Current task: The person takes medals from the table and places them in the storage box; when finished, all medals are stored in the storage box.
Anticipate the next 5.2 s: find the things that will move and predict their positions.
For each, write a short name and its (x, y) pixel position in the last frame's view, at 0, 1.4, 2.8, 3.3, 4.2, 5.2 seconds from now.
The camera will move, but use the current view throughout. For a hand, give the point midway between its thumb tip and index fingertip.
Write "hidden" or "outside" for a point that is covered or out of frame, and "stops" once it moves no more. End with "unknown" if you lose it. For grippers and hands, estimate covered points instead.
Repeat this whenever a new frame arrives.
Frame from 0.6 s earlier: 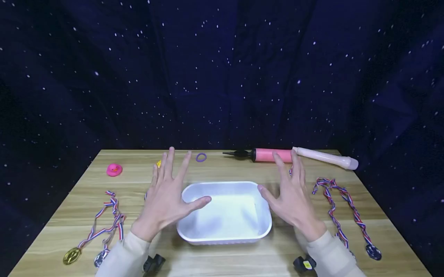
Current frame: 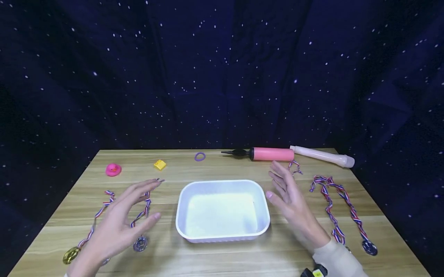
silver medal with striped ribbon: (140, 243) (146, 243) (145, 208) (139, 183) (171, 170) (200, 216)
left hand: (159, 197) (148, 242) (146, 205) (140, 178) (166, 166) (199, 211)
right hand: (265, 176) (254, 202) stops

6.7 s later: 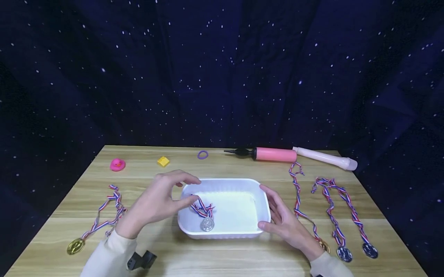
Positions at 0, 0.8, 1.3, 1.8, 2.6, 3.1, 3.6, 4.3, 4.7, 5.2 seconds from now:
silver medal with striped ribbon: (106, 250) (106, 250) (106, 250) (107, 247) (122, 241) (128, 231) (129, 214) (132, 183) (140, 164) (165, 150)
left hand: (195, 190) (140, 208) (126, 222) (121, 237) (127, 236) (132, 228) (130, 212) (136, 185) (144, 167) (168, 152)

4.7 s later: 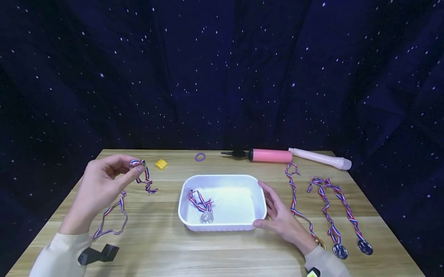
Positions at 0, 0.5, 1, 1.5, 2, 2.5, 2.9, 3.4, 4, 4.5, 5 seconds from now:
silver medal with striped ribbon: (137, 165) (162, 150) (196, 161) (211, 183) (217, 203) (215, 214) (214, 219) stops
left hand: (141, 168) (165, 153) (199, 164) (212, 184) (214, 203) (212, 212) (210, 207) (205, 184) (156, 182) (113, 208) (99, 227)

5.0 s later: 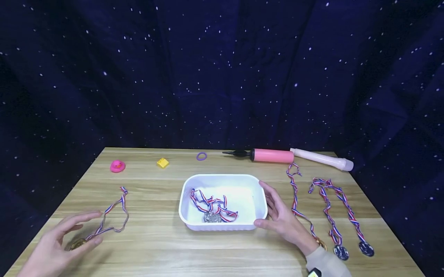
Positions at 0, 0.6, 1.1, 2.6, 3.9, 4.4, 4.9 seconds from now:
gold medal with striped ribbon: (77, 245) (81, 248) (90, 251) (101, 214) (158, 150) (193, 153) (222, 171)
left hand: (101, 225) (100, 238) (101, 244) (103, 212) (160, 148) (194, 151) (220, 170)

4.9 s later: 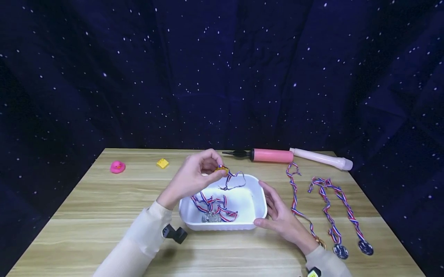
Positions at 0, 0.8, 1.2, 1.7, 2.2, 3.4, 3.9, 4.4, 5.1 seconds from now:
gold medal with striped ribbon: (221, 171) (228, 206) (227, 211) stops
left hand: (219, 170) (225, 204) (223, 206) (216, 184) (185, 182) (190, 194) stops
right hand: (253, 198) (252, 199) (252, 199) (253, 199) (253, 199) (262, 193) (304, 195) (309, 217) (305, 234)

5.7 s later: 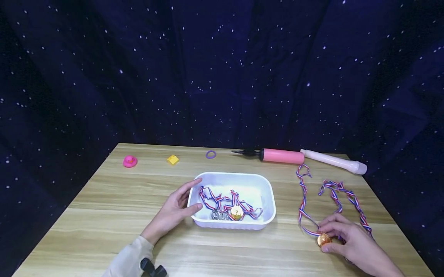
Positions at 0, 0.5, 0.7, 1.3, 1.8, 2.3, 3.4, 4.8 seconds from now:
bronze medal with striped ribbon: (325, 241) (324, 230) (320, 228) (323, 213) (332, 175) (338, 137) (280, 123) (247, 190)
right hand: (313, 239) (311, 227) (310, 225) (315, 211) (324, 176) (328, 139) (273, 124) (244, 187)

